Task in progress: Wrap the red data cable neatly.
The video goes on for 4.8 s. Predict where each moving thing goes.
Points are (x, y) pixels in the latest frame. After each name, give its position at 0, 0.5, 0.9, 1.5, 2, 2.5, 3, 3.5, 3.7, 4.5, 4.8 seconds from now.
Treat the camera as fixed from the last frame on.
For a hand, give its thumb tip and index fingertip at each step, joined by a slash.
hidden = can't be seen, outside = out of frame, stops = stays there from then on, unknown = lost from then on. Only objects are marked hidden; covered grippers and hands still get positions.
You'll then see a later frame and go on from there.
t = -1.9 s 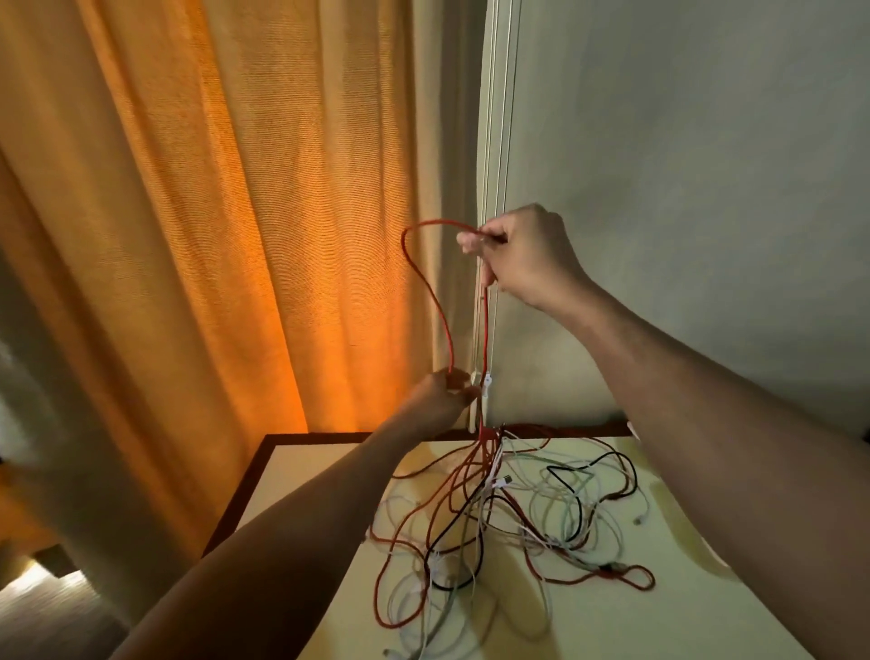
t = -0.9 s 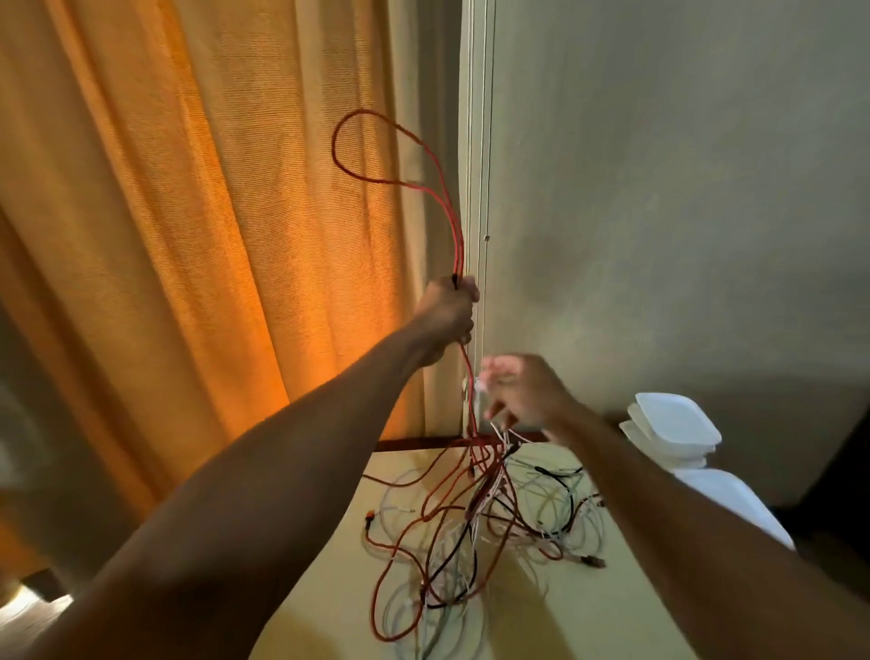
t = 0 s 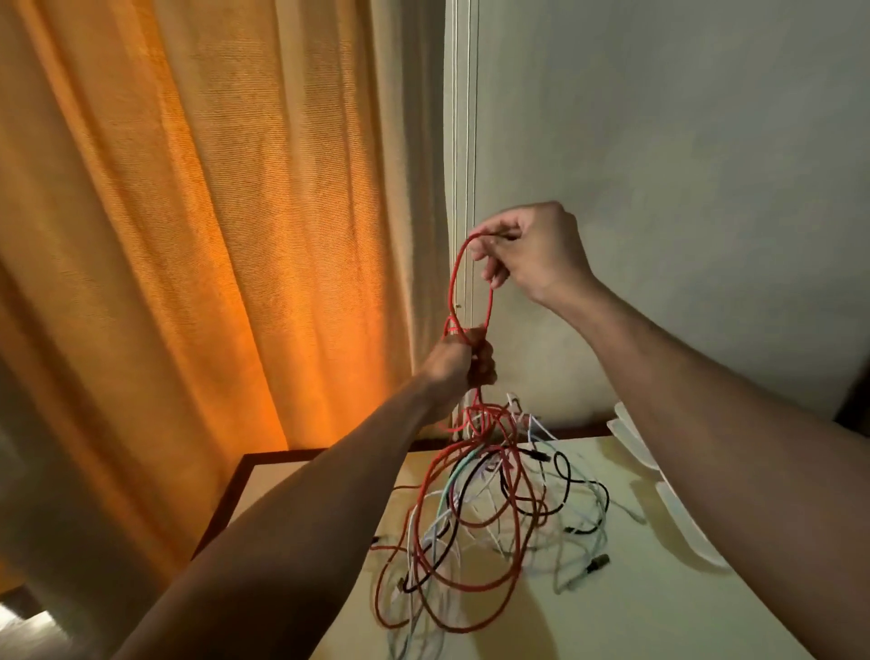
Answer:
long red data cable: (473, 333) (451, 322) (430, 294) (436, 315) (461, 333) (463, 305) (441, 348) (523, 393) (534, 400) (455, 244) (450, 245)
tangle of red, black and white cables: (469, 517) (468, 529) (460, 544) (512, 575) stops
left hand: (477, 334)/(487, 353) (445, 331)/(457, 338) (427, 293)/(433, 307) (425, 310)/(433, 327) (445, 326)/(468, 341) (443, 300)/(460, 319) (421, 338)/(435, 357) (490, 394)/(505, 419) (502, 398)/(517, 417) (447, 255)/(442, 253) (442, 256)/(436, 254)
right hand: (478, 240)/(473, 239) (465, 428)/(476, 411) (512, 485)/(499, 482) (511, 351)/(500, 334) (518, 279)/(508, 260) (546, 338)/(548, 305) (563, 362)/(561, 386) (535, 266)/(526, 250) (545, 284)/(533, 276) (500, 454)/(484, 440) (477, 450)/(474, 457)

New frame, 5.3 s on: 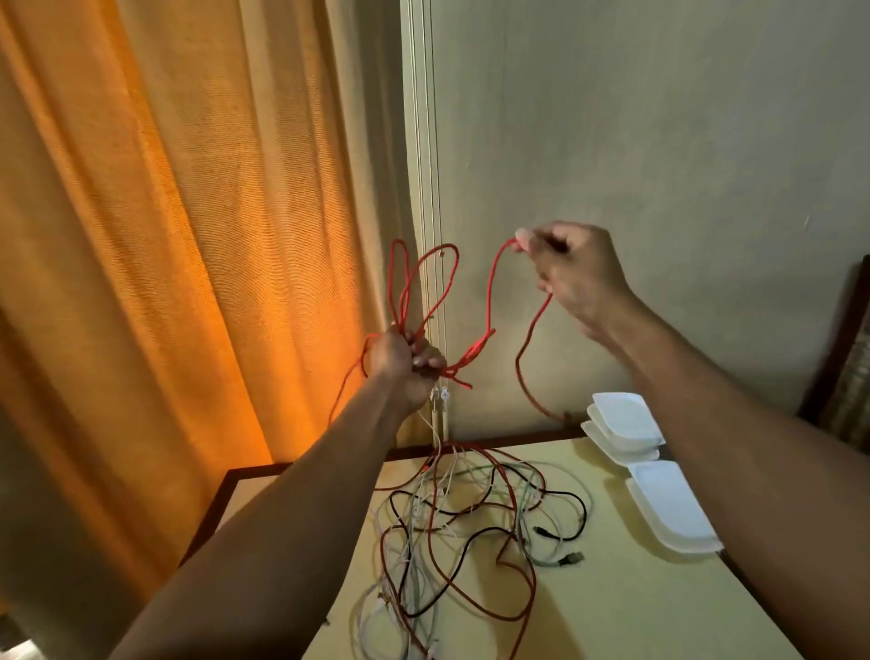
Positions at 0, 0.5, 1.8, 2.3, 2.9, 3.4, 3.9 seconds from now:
long red data cable: (428, 327) (454, 396) (467, 363) (514, 363) (498, 394) (468, 382) (428, 400)
left hand: (407, 339)/(410, 340) (404, 436)/(418, 472) (486, 386)/(474, 381) (516, 428)/(507, 405) (491, 415)/(514, 417) (471, 393)/(496, 366) (419, 355)/(430, 329)
right hand: (520, 233)/(513, 247) (507, 293)/(509, 293) (510, 347)/(502, 364) (511, 326)/(495, 338) (523, 317)/(527, 338) (471, 392)/(470, 330) (449, 414)/(433, 429)

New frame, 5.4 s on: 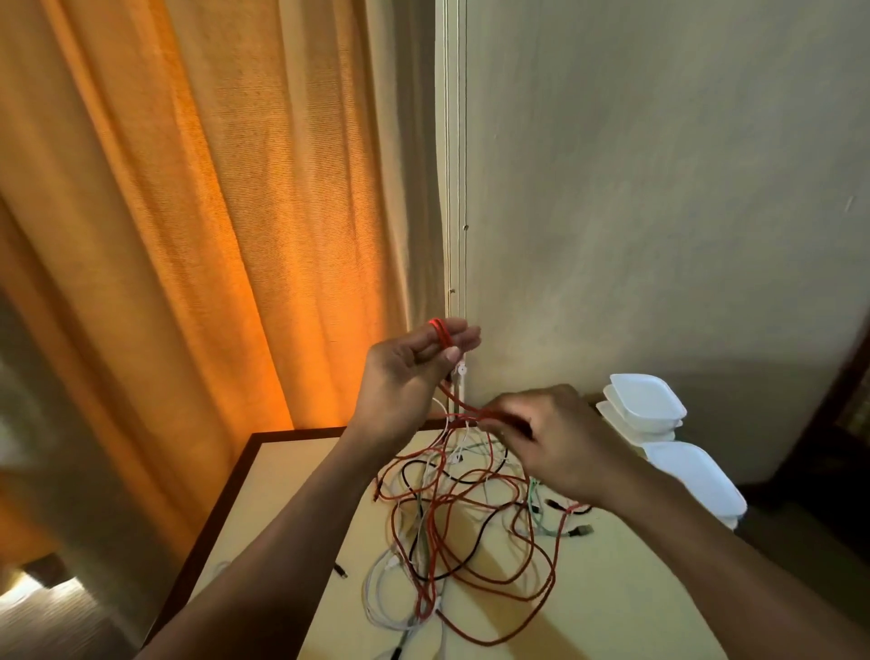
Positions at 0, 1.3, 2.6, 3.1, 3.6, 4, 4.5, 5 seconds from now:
long red data cable: (451, 381) (444, 364) (432, 333) (445, 396) (471, 397) (436, 330) (452, 385) (475, 380)
left hand: (454, 354)/(463, 328) (428, 331)/(450, 316) (393, 288)/(463, 296) (438, 340)/(473, 392) (450, 345)/(514, 409) (396, 300)/(459, 294) (436, 342)/(478, 380) (453, 335)/(517, 385)
right hand: (477, 420)/(481, 428) (470, 420)/(467, 427) (459, 371)/(448, 394) (481, 396)/(478, 398) (480, 311)/(470, 302) (449, 392)/(440, 398) (509, 350)/(494, 344) (485, 321)/(469, 318)

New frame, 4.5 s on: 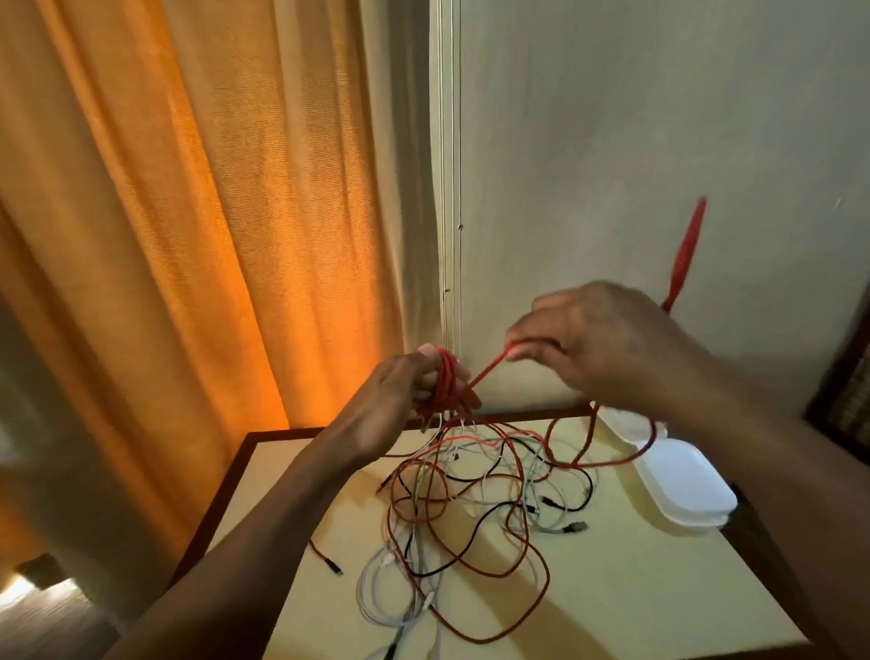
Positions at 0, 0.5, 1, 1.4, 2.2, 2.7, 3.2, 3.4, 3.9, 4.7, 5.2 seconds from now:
long red data cable: (446, 381) (469, 376) (439, 327) (430, 425) (413, 366) (461, 430) (435, 370) (404, 337) (476, 433) (394, 341) (458, 438)
left hand: (430, 339)/(471, 377) (446, 331)/(508, 380) (405, 304)/(467, 293) (420, 373)/(452, 428) (382, 348)/(435, 337) (451, 383)/(484, 436) (393, 337)/(476, 347) (361, 310)/(429, 303) (469, 387)/(492, 438) (403, 327)/(420, 319) (472, 412)/(463, 452)
right hand: (501, 347)/(487, 340) (478, 318)/(463, 315) (444, 407)/(437, 417) (512, 374)/(498, 370) (472, 454)/(468, 462) (515, 388)/(505, 399) (468, 395)/(456, 396) (480, 444)/(471, 443) (515, 417)/(519, 421) (466, 426)/(450, 423) (514, 387)/(511, 386)

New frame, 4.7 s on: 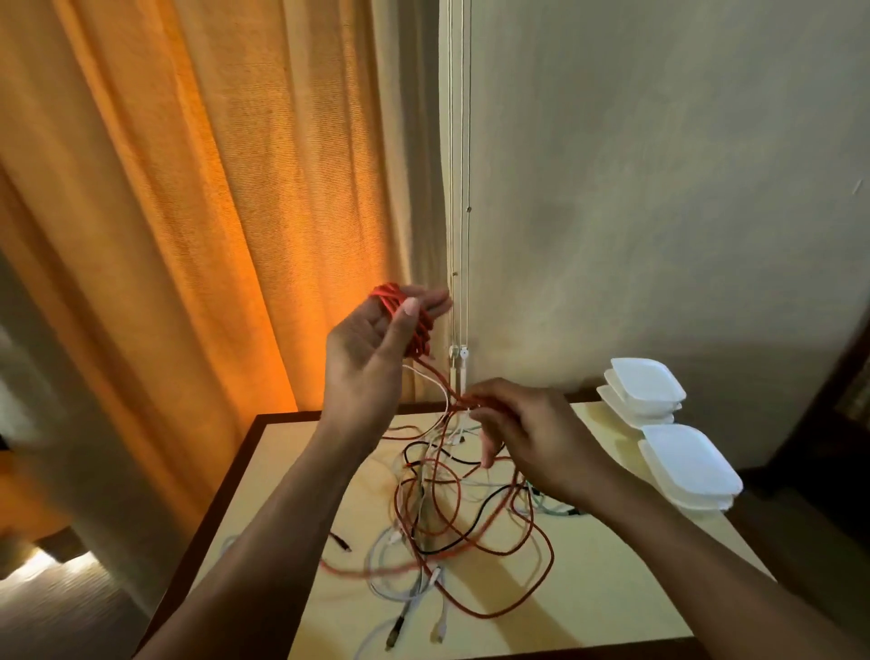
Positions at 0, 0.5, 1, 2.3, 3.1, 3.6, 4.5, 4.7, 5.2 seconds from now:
long red data cable: (404, 320) (467, 417) (470, 331) (464, 298) (484, 450) (457, 391) (487, 408) (453, 379) (461, 457)
left hand: (413, 305)/(429, 298) (481, 392)/(471, 431) (423, 291)/(502, 311) (419, 270)/(493, 280) (475, 394)/(511, 469) (430, 361)/(487, 381) (447, 365)/(522, 419) (415, 351)/(483, 365) (463, 394)/(483, 476)
right hand: (475, 405)/(459, 402) (523, 367)/(520, 366) (482, 351)/(474, 367) (481, 348)/(464, 367) (510, 366)/(504, 355) (482, 444)/(473, 452) (494, 424)/(490, 445) (474, 453)/(458, 463) (517, 409)/(517, 406)

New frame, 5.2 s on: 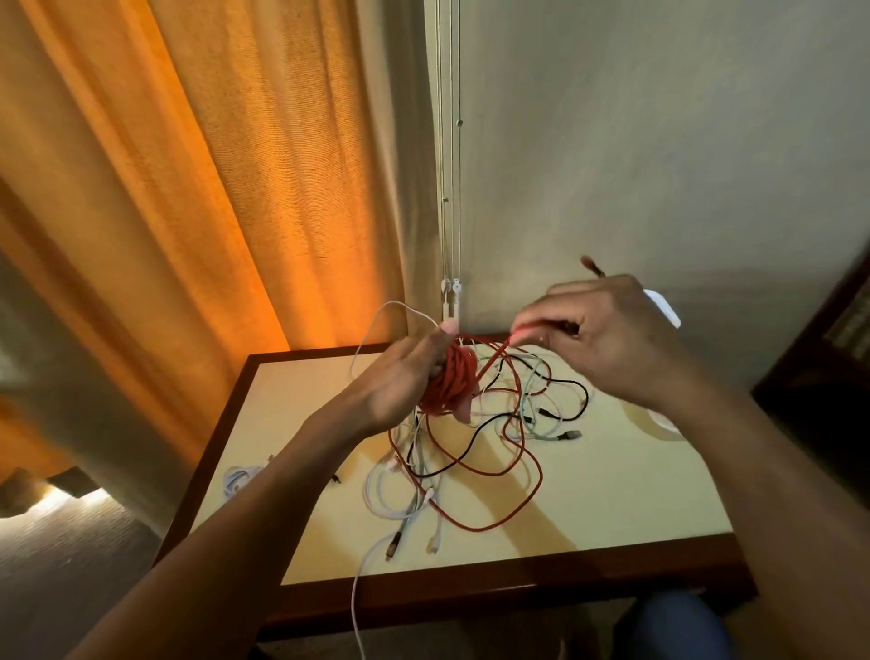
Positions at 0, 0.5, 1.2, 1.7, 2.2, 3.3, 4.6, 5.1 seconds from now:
long red data cable: (451, 378) (470, 364) (485, 382) (463, 403) (430, 382) (474, 408) (446, 405) (451, 410)
left hand: (452, 315)/(474, 397) (469, 325)/(471, 367) (489, 319)/(491, 372) (454, 381)/(465, 407) (407, 377)/(436, 378) (451, 396)/(478, 403) (437, 400)/(449, 405) (441, 401)/(451, 401)
right hand: (509, 328)/(509, 326) (500, 345)/(475, 355) (507, 386)/(490, 394) (483, 401)/(468, 391) (487, 415)/(487, 431) (501, 397)/(486, 396) (540, 381)/(534, 384) (512, 402)/(501, 385)

